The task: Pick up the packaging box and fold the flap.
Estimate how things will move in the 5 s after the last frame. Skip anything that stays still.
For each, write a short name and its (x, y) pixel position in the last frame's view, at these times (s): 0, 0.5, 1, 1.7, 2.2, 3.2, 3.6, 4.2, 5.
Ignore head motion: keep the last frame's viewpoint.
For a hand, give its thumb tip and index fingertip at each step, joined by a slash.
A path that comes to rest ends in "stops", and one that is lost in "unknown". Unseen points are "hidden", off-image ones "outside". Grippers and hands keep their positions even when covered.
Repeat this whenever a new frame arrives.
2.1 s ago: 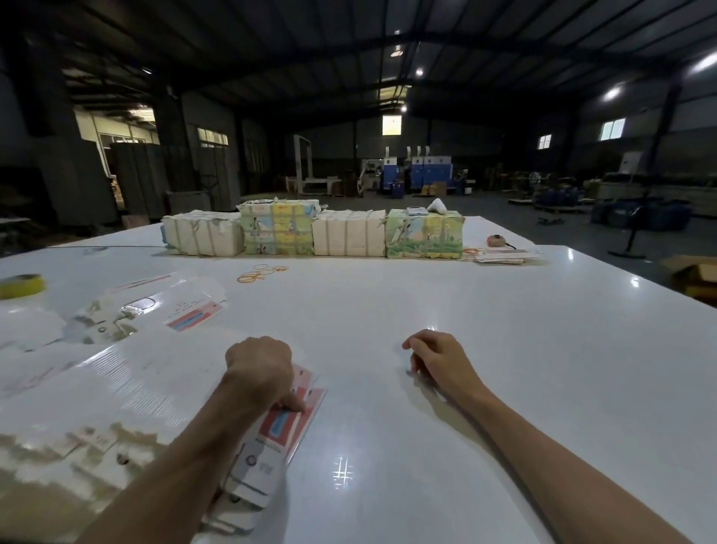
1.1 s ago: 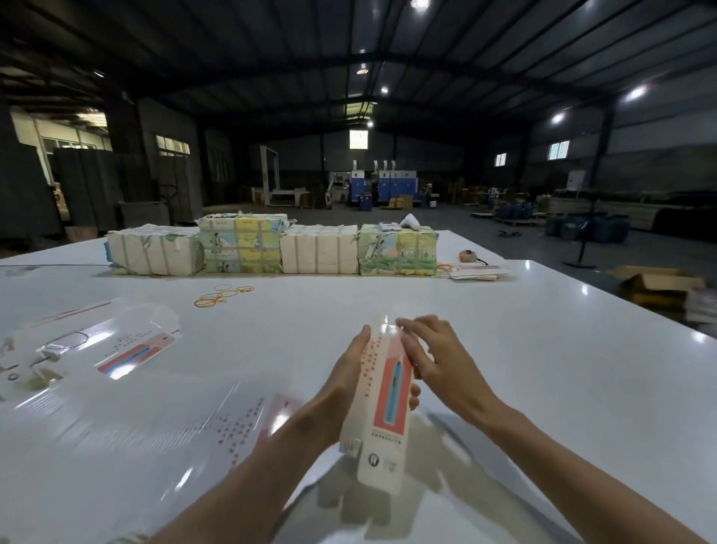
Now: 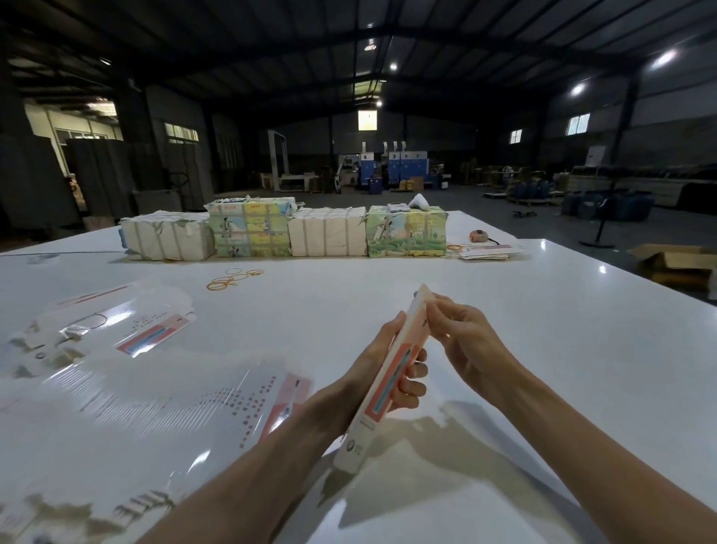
white and pink toothbrush box: (388, 379) (388, 370) (405, 377) (389, 388) (389, 398) (386, 401) (385, 400) (385, 358) outside
left hand: (402, 317)/(422, 365) (378, 308)/(409, 329) (423, 325)/(389, 282) (435, 368)/(398, 300) (434, 372)/(402, 304) (434, 377)/(403, 304) (424, 370)/(398, 305) (379, 316)/(364, 296) (420, 386)/(434, 395)
right hand: (426, 308)/(412, 321) (406, 317)/(413, 288) (417, 315)/(416, 282) (431, 304)/(425, 292) (429, 301)/(416, 302) (427, 308)/(414, 308) (412, 315)/(406, 307) (369, 367)/(385, 321) outside

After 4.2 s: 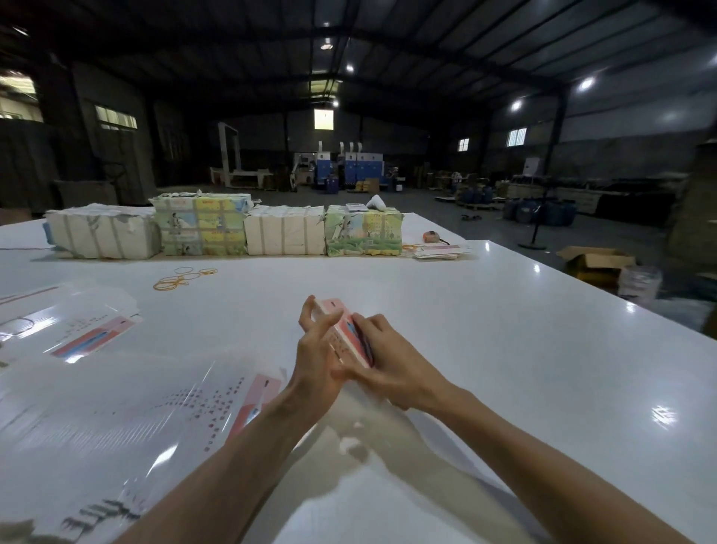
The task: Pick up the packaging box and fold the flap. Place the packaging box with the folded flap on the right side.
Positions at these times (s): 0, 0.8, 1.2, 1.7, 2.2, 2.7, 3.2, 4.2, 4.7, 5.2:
white and pink toothbrush box: (354, 343) (687, 389) (647, 367) stops
white and pink toothbrush box: (247, 415) (247, 415) (247, 415) (247, 415) (238, 469) (338, 374) (355, 403) (344, 375) (347, 373) (364, 380)
left hand: (342, 311)/(326, 292) (380, 376)/(393, 384) (382, 383)/(395, 388) (318, 367)/(308, 367) (277, 444)/(232, 400) (369, 335)/(363, 332) (345, 313)/(381, 352) (350, 307)/(376, 350) (332, 308)/(371, 331) (360, 315)/(350, 292)
right hand: (333, 360)/(347, 316) (668, 394)/(668, 368) (523, 337)/(523, 317) (382, 351)/(373, 352) (381, 357)/(368, 359) (383, 317)/(381, 297) (365, 328)/(362, 330) (369, 308)/(362, 305) (366, 319)/(367, 294) (374, 315)/(371, 302)

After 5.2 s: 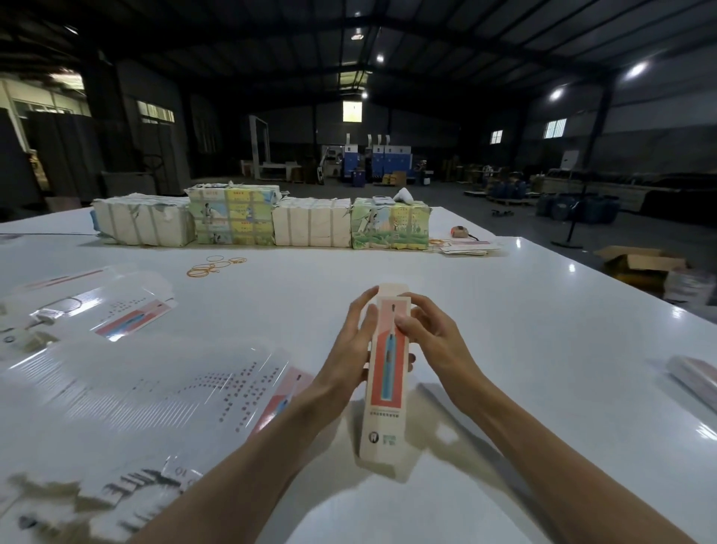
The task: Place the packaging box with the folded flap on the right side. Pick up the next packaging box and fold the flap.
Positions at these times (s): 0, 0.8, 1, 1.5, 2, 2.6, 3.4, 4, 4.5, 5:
white and pink toothbrush box: (388, 374) (378, 389) (378, 391) (381, 393) (380, 392) (378, 389) (556, 386) outside (693, 392) (693, 392)
white and pink toothbrush box: (274, 409) (274, 409) (274, 409) (274, 409) (274, 409) (274, 409) (274, 409) (274, 409) (274, 409) (282, 451)
left hand: (385, 308)/(375, 285) (422, 373)/(400, 310) (422, 374)/(402, 313) (423, 377)/(397, 306) (425, 376)/(395, 300) (412, 361)/(378, 305) (422, 398)/(431, 400) (419, 395)/(434, 396) (410, 395)/(421, 405) (327, 408)/(296, 368)
right hand: (399, 308)/(396, 296) (416, 304)/(405, 300) (417, 308)/(405, 302) (420, 305)/(408, 308) (419, 311)/(405, 310) (397, 319)/(390, 306) (535, 387)/(539, 370) (704, 420)/(690, 373) (410, 338)/(402, 345) (424, 339)/(409, 347)

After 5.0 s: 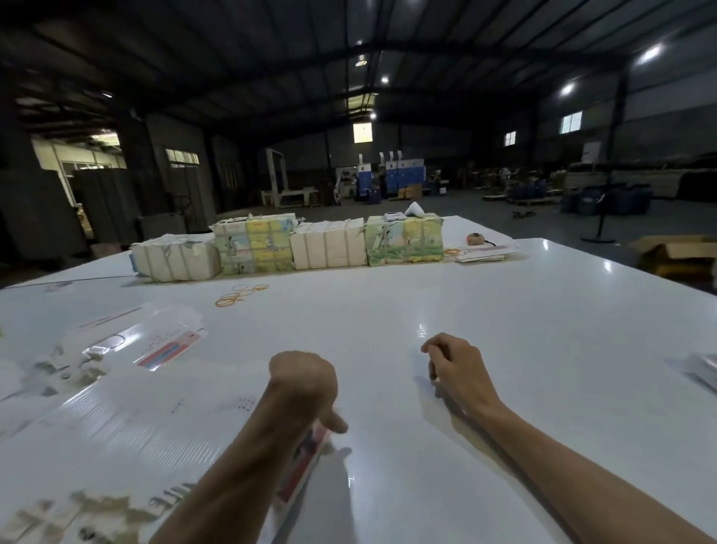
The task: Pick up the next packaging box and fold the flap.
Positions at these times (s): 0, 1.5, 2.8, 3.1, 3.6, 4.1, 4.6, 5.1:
white and pink toothbrush box: (300, 460) (400, 405) (406, 390) (396, 384) (412, 383) (404, 405) (407, 410) (410, 410)
left hand: (347, 421)/(316, 385) (393, 335)/(429, 368) (402, 327)/(430, 370) (379, 325)/(417, 341) (427, 340)/(396, 302) (440, 377)/(404, 327) (446, 388)/(416, 331) (446, 397)/(413, 325)
right hand: (439, 349)/(425, 357) (417, 335)/(417, 346) (423, 317)/(412, 332) (402, 335)/(406, 309) (414, 327)/(418, 299) (431, 319)/(420, 324) (438, 326)/(426, 325) (438, 328)/(429, 328)

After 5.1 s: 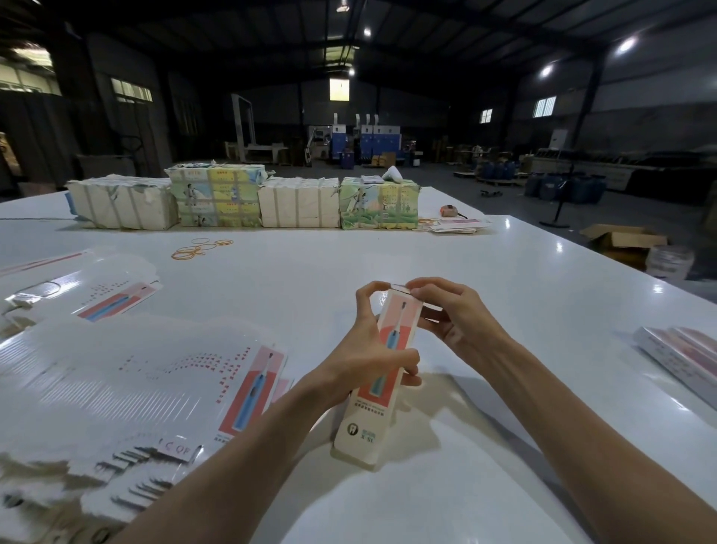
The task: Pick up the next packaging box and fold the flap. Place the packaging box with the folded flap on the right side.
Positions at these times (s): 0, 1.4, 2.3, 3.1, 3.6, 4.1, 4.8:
white and pink toothbrush box: (382, 372) (378, 371) (375, 371) (387, 346) (492, 327) (680, 371) (673, 367)
left hand: (419, 360)/(391, 287) (422, 358)/(404, 282) (417, 352)/(397, 285) (374, 313)/(358, 289) (403, 336)/(410, 316) (410, 363)/(437, 366) (384, 347)/(394, 359)
right hand: (416, 292)/(407, 292) (421, 293)/(408, 291) (413, 290)/(402, 290) (382, 300)/(381, 289) (482, 338)/(488, 316) (660, 384)/(662, 347) (411, 317)/(408, 319)

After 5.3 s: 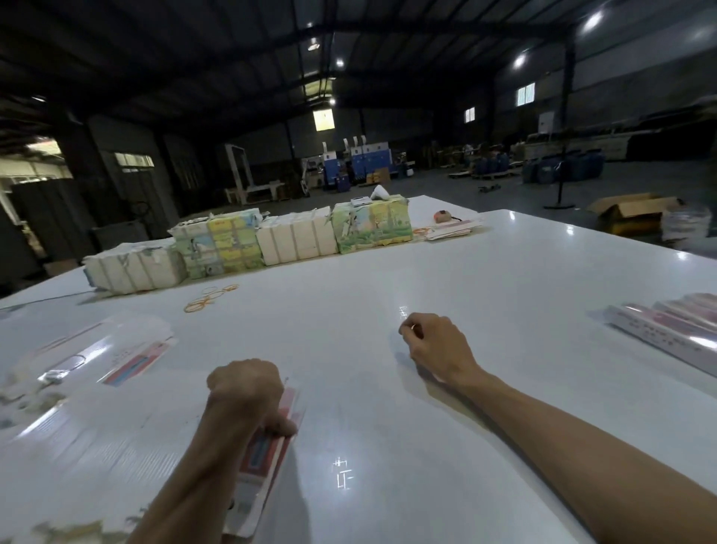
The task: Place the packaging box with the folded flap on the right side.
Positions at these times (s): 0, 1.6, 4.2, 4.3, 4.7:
white and pink toothbrush box: (258, 451) (373, 377) (381, 391) stops
left hand: (298, 431)/(260, 390) (353, 311)/(393, 335) unknown
right hand: (409, 329)/(404, 338) (371, 310)/(372, 318) (400, 302)/(389, 301) (399, 302)/(391, 301) (398, 295)/(389, 307)

